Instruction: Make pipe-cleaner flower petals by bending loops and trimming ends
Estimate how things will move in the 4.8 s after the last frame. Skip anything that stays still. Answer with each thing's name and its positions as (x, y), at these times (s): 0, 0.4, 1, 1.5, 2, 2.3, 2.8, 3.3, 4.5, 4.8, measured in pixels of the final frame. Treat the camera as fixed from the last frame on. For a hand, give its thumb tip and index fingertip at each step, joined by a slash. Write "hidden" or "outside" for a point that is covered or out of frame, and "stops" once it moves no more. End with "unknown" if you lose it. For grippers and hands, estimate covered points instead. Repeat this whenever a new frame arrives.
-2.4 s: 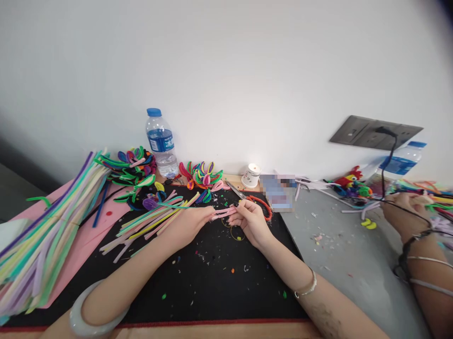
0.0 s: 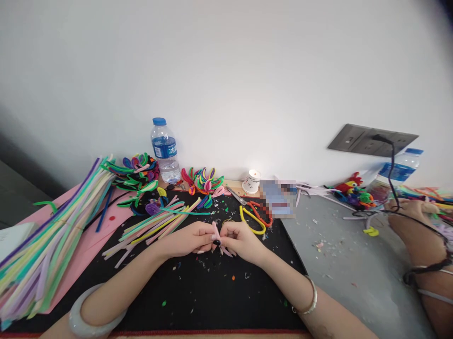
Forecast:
pink pipe-cleaner petal: (219, 239) (228, 237) (222, 234) (225, 239) (229, 234) (228, 231) (215, 212) (217, 218) (218, 220) (213, 230)
left hand: (221, 236)/(213, 248) (222, 229)/(220, 242) (218, 228)/(211, 240) (220, 233)/(213, 245) (222, 230)/(216, 245) (221, 229)/(216, 246) (216, 214)/(217, 215) (219, 218)/(221, 219) (210, 215)/(218, 213) (215, 221)/(213, 225)
right hand: (217, 240)/(224, 244) (221, 226)/(226, 239) (226, 232)/(215, 222) (224, 234)/(222, 235) (222, 229)/(227, 241) (224, 226)/(230, 235) (223, 222)/(224, 224) (224, 226)/(227, 225) (225, 220)/(226, 222) (224, 221)/(225, 225)

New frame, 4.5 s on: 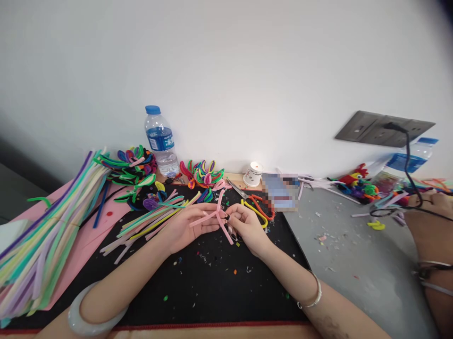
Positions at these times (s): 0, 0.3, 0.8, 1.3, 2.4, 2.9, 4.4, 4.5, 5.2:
pink pipe-cleaner petal: (219, 216) (214, 225) (216, 234) (215, 219) (217, 212) (219, 212) (220, 216) stops
left hand: (210, 210)/(219, 208) (216, 217)/(214, 220) (223, 225)/(220, 234) (216, 209)/(212, 220) (214, 207)/(214, 213) (217, 211)/(213, 220) (217, 211)/(214, 219) (217, 211)/(213, 223) (215, 211)/(208, 224)
right hand: (226, 215)/(227, 217) (225, 216)/(226, 220) (227, 215)/(228, 215) (233, 209)/(238, 220) (234, 214)/(235, 225) (237, 206)/(237, 218) (231, 211)/(232, 217) (232, 209)/(234, 217) (236, 205)/(238, 214)

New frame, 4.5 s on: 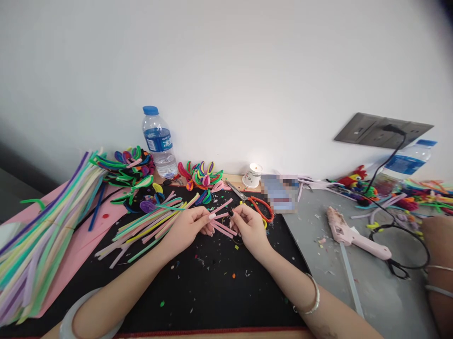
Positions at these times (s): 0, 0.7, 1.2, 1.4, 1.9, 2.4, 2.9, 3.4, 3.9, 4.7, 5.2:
left hand: (216, 214)/(212, 226) (214, 214)/(207, 227) (215, 215)/(207, 228) (215, 214)/(206, 226) (211, 210)/(204, 224) (214, 210)/(208, 224) (216, 223)/(213, 235) (221, 230)/(214, 242) (215, 218)/(217, 218) (214, 212)/(216, 208) (214, 214)/(216, 209)
right hand: (231, 212)/(233, 220) (235, 207)/(237, 216) (235, 210)/(237, 218) (235, 212)/(239, 219) (236, 211)/(237, 217) (228, 213)/(228, 214) (231, 210)/(229, 209) (230, 213)/(227, 210) (233, 208)/(236, 215) stops

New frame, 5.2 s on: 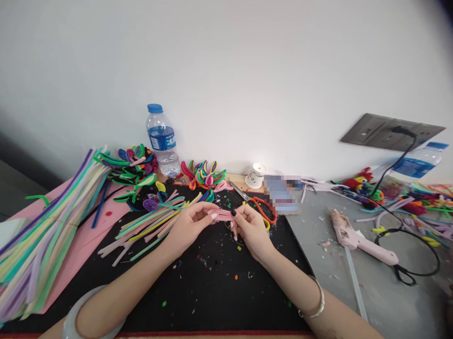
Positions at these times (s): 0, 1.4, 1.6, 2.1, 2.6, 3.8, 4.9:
pink pipe-cleaner petal: (222, 215) (223, 217) (224, 212) (225, 215) (222, 227) (223, 234) (222, 229)
left hand: (218, 214)/(219, 209) (218, 212)/(219, 211) (212, 205)/(216, 204) (214, 212)/(217, 208) (223, 226)/(227, 233) (220, 233)/(214, 248) (219, 228)/(215, 243)
right hand: (233, 211)/(236, 218) (234, 212)/(238, 218) (237, 208)/(242, 214) (238, 209)/(241, 215) (228, 220)/(230, 227) (228, 228)/(235, 236) (228, 221)/(231, 233)

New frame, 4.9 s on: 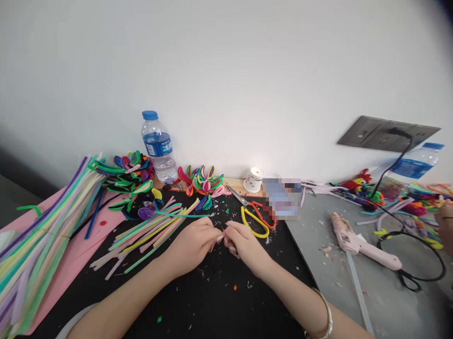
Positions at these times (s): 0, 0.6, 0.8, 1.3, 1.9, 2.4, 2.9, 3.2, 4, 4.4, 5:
pink pipe-cleaner petal: (220, 237) (220, 242) (219, 245) (219, 261) (218, 247) (211, 220) (204, 223) stops
scissors with red and yellow handles: (248, 205) (248, 205) (248, 205) (248, 205) (248, 205) (248, 205) (248, 203) (243, 211) (233, 225) stops
left hand: (216, 236)/(212, 252) (218, 237)/(213, 258) (224, 240)/(215, 260) (223, 253)/(215, 272) (224, 239)/(220, 257) (212, 216)/(216, 221) (208, 212)/(212, 215) (205, 209)/(210, 214) (205, 209)/(207, 219) stops
right hand: (226, 228)/(229, 241) (224, 234)/(230, 242) (226, 233)/(231, 245) (230, 249)/(232, 265) (229, 233)/(230, 243) (251, 216)/(251, 208) (258, 217)/(260, 213) (238, 219)/(252, 221) (227, 238)/(243, 235) (227, 238)/(243, 234) (230, 235)/(244, 235)

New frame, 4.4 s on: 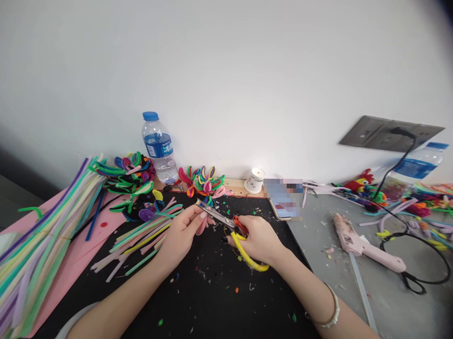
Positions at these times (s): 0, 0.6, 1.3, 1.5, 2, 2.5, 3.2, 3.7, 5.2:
pink pipe-cleaner petal: (202, 224) (203, 225) (209, 227) (216, 225) (225, 230) (222, 232) (226, 234) (228, 238) (226, 234)
scissors with red and yellow handles: (234, 225) (236, 226) (249, 205) stops
left hand: (206, 212)/(210, 221) (207, 213)/(210, 223) (208, 213)/(211, 215) (209, 215)/(210, 210) (223, 230)/(225, 233) (219, 228)/(219, 238) (224, 232)/(217, 247) (227, 237)/(219, 251) (224, 239)/(214, 251)
right hand: (229, 239)/(244, 236) (231, 237)/(245, 237) (252, 214)/(256, 209) (251, 210)/(252, 205) (234, 224)/(241, 238) (230, 226)/(236, 240) (234, 223)/(239, 237) (229, 224)/(234, 243) (231, 224)/(238, 240)

